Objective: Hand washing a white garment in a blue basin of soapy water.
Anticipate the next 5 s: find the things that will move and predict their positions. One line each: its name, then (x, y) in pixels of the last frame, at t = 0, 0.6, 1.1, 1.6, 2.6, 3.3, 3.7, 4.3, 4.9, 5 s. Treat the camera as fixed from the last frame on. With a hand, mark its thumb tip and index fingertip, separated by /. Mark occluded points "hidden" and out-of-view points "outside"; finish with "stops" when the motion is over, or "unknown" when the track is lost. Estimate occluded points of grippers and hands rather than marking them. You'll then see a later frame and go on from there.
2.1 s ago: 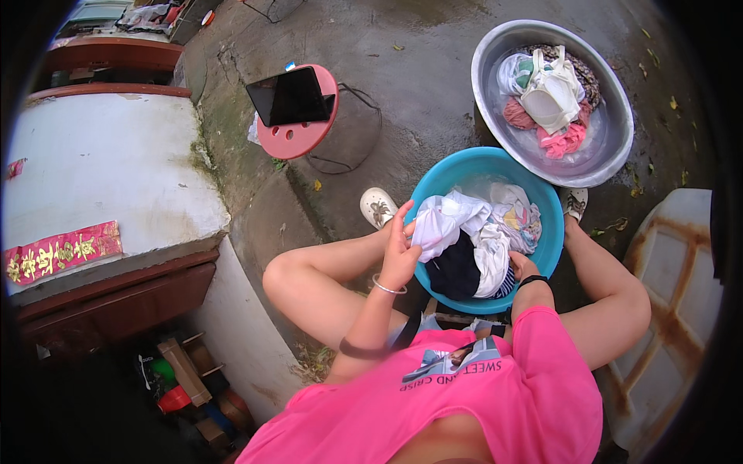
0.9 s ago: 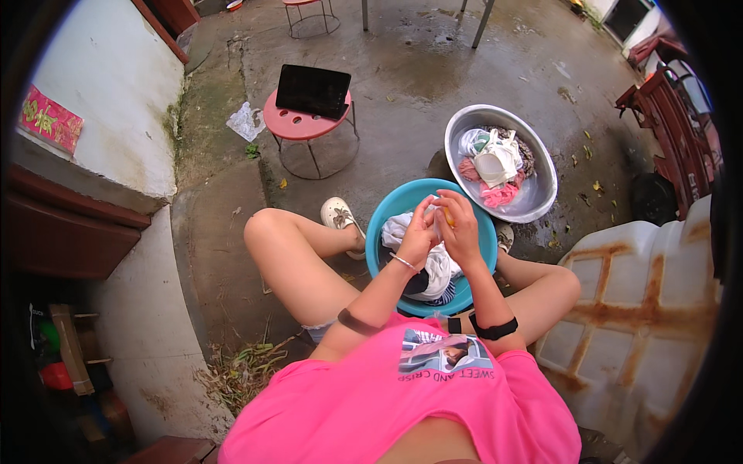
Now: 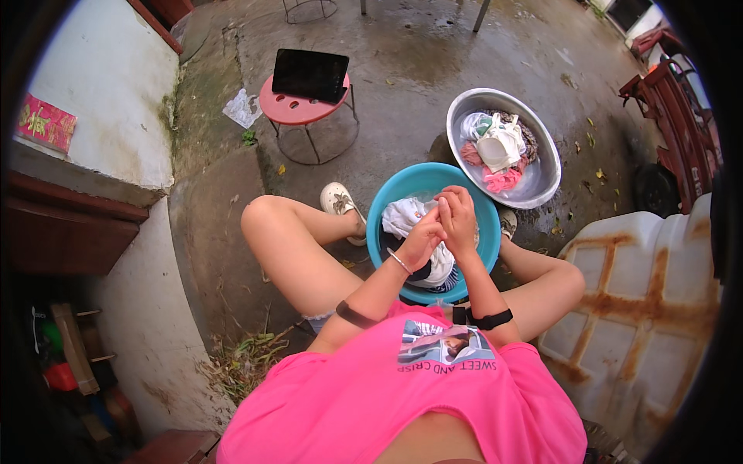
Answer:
white printed garment: (409, 218) (441, 219) (444, 217) (410, 217) (412, 217) (419, 220) (428, 220) (417, 223) stops
yellow soap bar: (459, 228) (464, 245) stops
left hand: (442, 231)/(453, 199) (430, 224)/(442, 189) (436, 218)/(438, 216) (429, 193)/(439, 208) (420, 192)/(426, 212) (422, 192)/(424, 213) (427, 196)/(437, 212) (424, 197)/(430, 214) (421, 199)/(426, 217) (421, 200)/(424, 218)
right hand: (443, 198)/(440, 197) (462, 199)/(460, 192) (462, 189)/(451, 204) (421, 197)/(432, 209) (416, 206)/(425, 220) (417, 206)/(425, 222) (433, 193)/(438, 212) (424, 205)/(429, 219) (420, 208)/(430, 213) (417, 212)/(428, 220)

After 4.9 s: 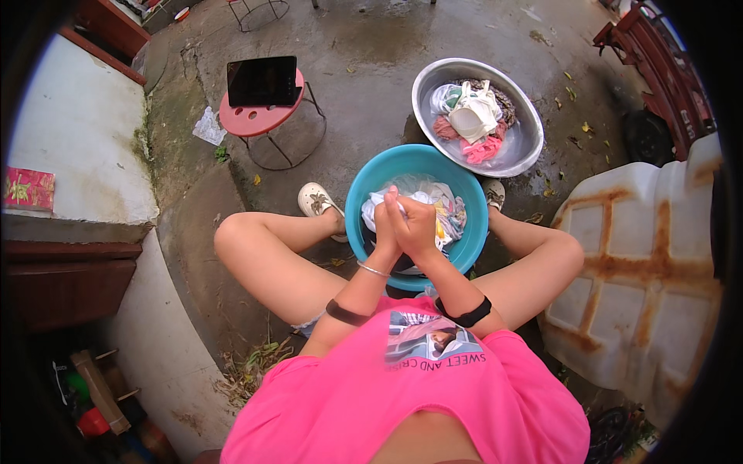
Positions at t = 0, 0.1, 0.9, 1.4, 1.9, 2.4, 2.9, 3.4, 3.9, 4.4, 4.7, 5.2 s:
white printed garment: (388, 209) (387, 214) (387, 214) (378, 212) (405, 212) (414, 213) (432, 213) (414, 204) (395, 211) (405, 216) (410, 206) (379, 213)
left hand: (392, 187)/(400, 204) (391, 188)/(398, 206) (411, 187)/(421, 207) (403, 189)/(416, 207) (410, 188)/(424, 197) (395, 179)/(407, 187) (416, 220)/(415, 210) (395, 185)/(392, 195) (391, 184)/(404, 191) (404, 182)/(414, 194) (385, 168)/(403, 186) (398, 182)/(406, 206)
right hand: (387, 198)/(400, 201) (383, 204)/(398, 210) (416, 177)/(418, 190) (402, 195)/(411, 210) (417, 182)/(422, 199) (426, 183)/(426, 206) (447, 196)/(454, 213) (452, 203)/(471, 201) (387, 202)/(398, 210) (412, 176)/(418, 191) (410, 181)/(412, 186) (395, 197)/(410, 201)

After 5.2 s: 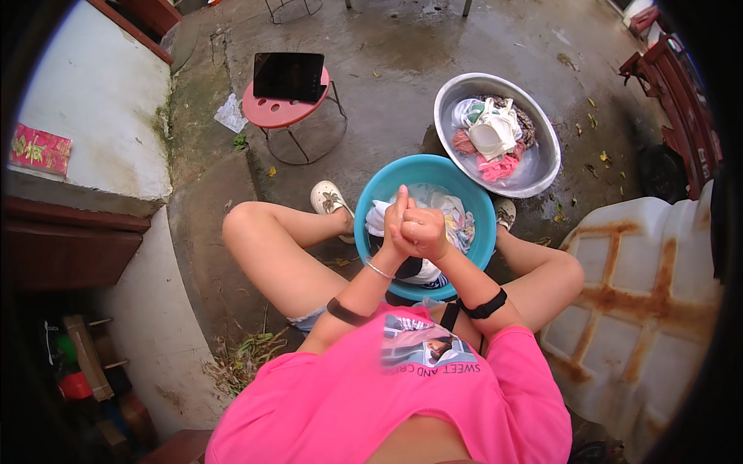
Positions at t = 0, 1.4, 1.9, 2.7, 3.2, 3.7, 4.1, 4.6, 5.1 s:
white printed garment: (385, 218) (392, 221) (413, 232) (417, 228) (426, 230) (412, 228) (398, 222) (411, 229) (399, 222)
left hand: (408, 190)/(413, 214) (410, 200)/(420, 215) (416, 186)/(418, 205) (415, 191)/(420, 214) (437, 199)/(442, 201) (394, 185)/(405, 194) (406, 194)/(412, 213) (399, 185)/(405, 205) (400, 190)/(406, 214)
right hand: (403, 204)/(418, 210) (387, 240)/(407, 245) (413, 205)/(427, 216) (421, 195)/(428, 206) (437, 181)/(439, 193) (407, 213)/(418, 220) (404, 212)/(418, 223) (409, 209)/(416, 218) (391, 228)/(409, 235)

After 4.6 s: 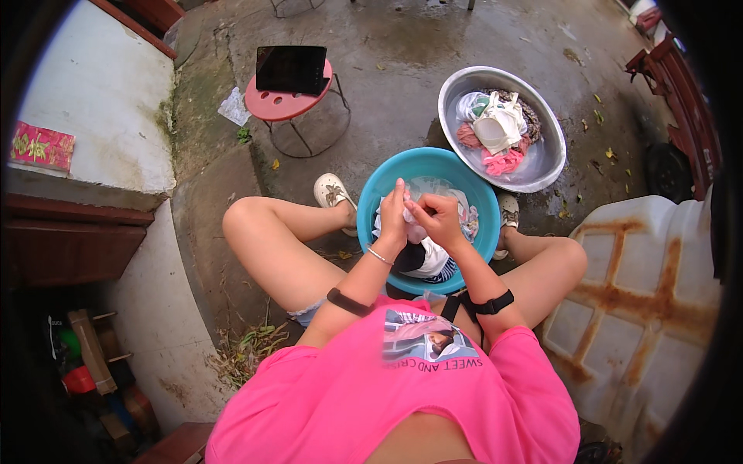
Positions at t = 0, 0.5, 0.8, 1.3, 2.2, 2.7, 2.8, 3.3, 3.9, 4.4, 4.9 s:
white printed garment: (413, 223) (402, 215) (428, 205) (400, 194) (418, 220) (421, 201) (417, 207) (419, 204) (415, 210) (407, 194) (419, 206)
left hand: (402, 178)/(408, 198) (403, 183)/(409, 208) (442, 200)/(436, 203) (368, 164)/(383, 159) (423, 187)/(422, 199) (412, 188)/(410, 189) (404, 178)/(406, 188) (400, 181)/(409, 204) (414, 206)/(413, 206) (364, 172)/(377, 159) (396, 179)/(404, 190)
right hand: (412, 203)/(419, 212) (392, 222)/(411, 229) (438, 170)/(444, 192) (438, 197)/(435, 190) (424, 181)/(429, 194) (441, 197)/(439, 192) (430, 202)/(431, 199) (403, 208)/(411, 220) (426, 223)/(426, 214) (452, 181)/(446, 179) (384, 222)/(400, 219)

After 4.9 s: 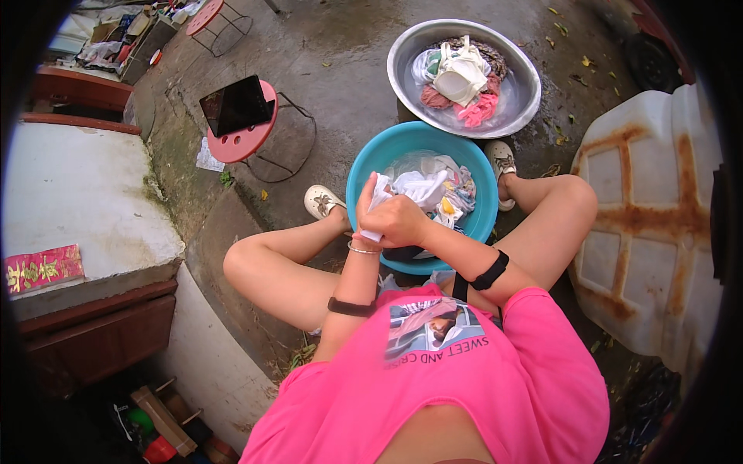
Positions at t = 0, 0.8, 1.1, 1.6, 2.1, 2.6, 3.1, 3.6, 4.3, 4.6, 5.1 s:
white printed garment: (397, 193) (390, 199) (397, 196) (398, 195) (410, 203) (391, 197) (406, 232) (412, 222) (380, 188) (396, 190) (407, 194)
yellow soap bar: (447, 206) (450, 204) (443, 194) (424, 166) hidden hidden hidden hidden hidden hidden (442, 218)
left hand: (368, 173)/(379, 181) (391, 207)/(391, 192) (390, 205)/(389, 184) (397, 202)/(391, 177) (417, 214)/(421, 193) (373, 169)/(372, 160) (393, 174)/(423, 180) (381, 172)/(415, 198) (318, 182)/(352, 167) (341, 174)/(363, 170) (382, 175)/(392, 194)
right hand: (364, 222)/(380, 213) (444, 192)/(449, 188) (439, 217)/(436, 203) (411, 167)/(407, 159) (400, 178)/(397, 178) (393, 185)/(385, 181) (377, 191)/(376, 183) (444, 172)/(445, 164) (409, 179)/(407, 174) (415, 164)/(416, 160) (381, 214)/(391, 217)

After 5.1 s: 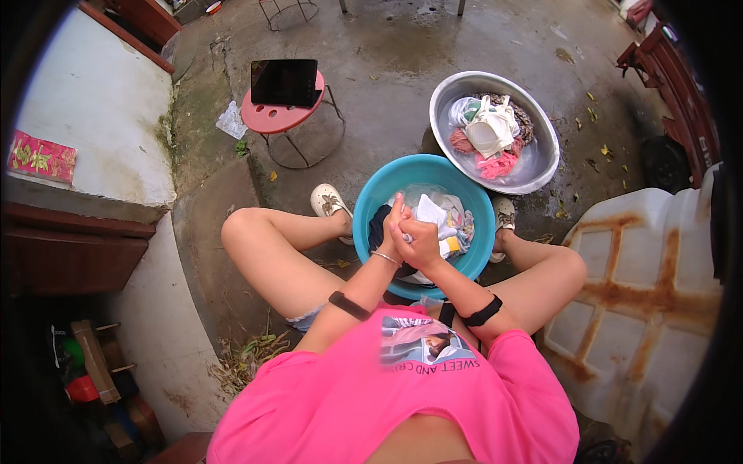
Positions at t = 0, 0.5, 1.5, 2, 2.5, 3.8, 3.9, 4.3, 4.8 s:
white printed garment: (423, 216) (421, 224) (420, 234) (427, 231) (420, 219) (439, 222) (444, 219) (414, 215) (420, 241)
left hand: (403, 193)/(406, 212) (404, 193)/(399, 213) (415, 198)/(428, 207) (441, 210)/(433, 214) (396, 184)/(401, 195) (441, 228)/(431, 228) (438, 221)/(431, 221) (411, 196)/(420, 216) (415, 201)/(429, 209)
right hand: (396, 225)/(402, 232) (387, 241)/(400, 244) (421, 195)/(421, 204) (436, 186)/(438, 207) (380, 248)/(399, 245) (463, 170)/(459, 192) (469, 171)/(465, 191) (407, 214)/(419, 223) (417, 199)/(427, 213)

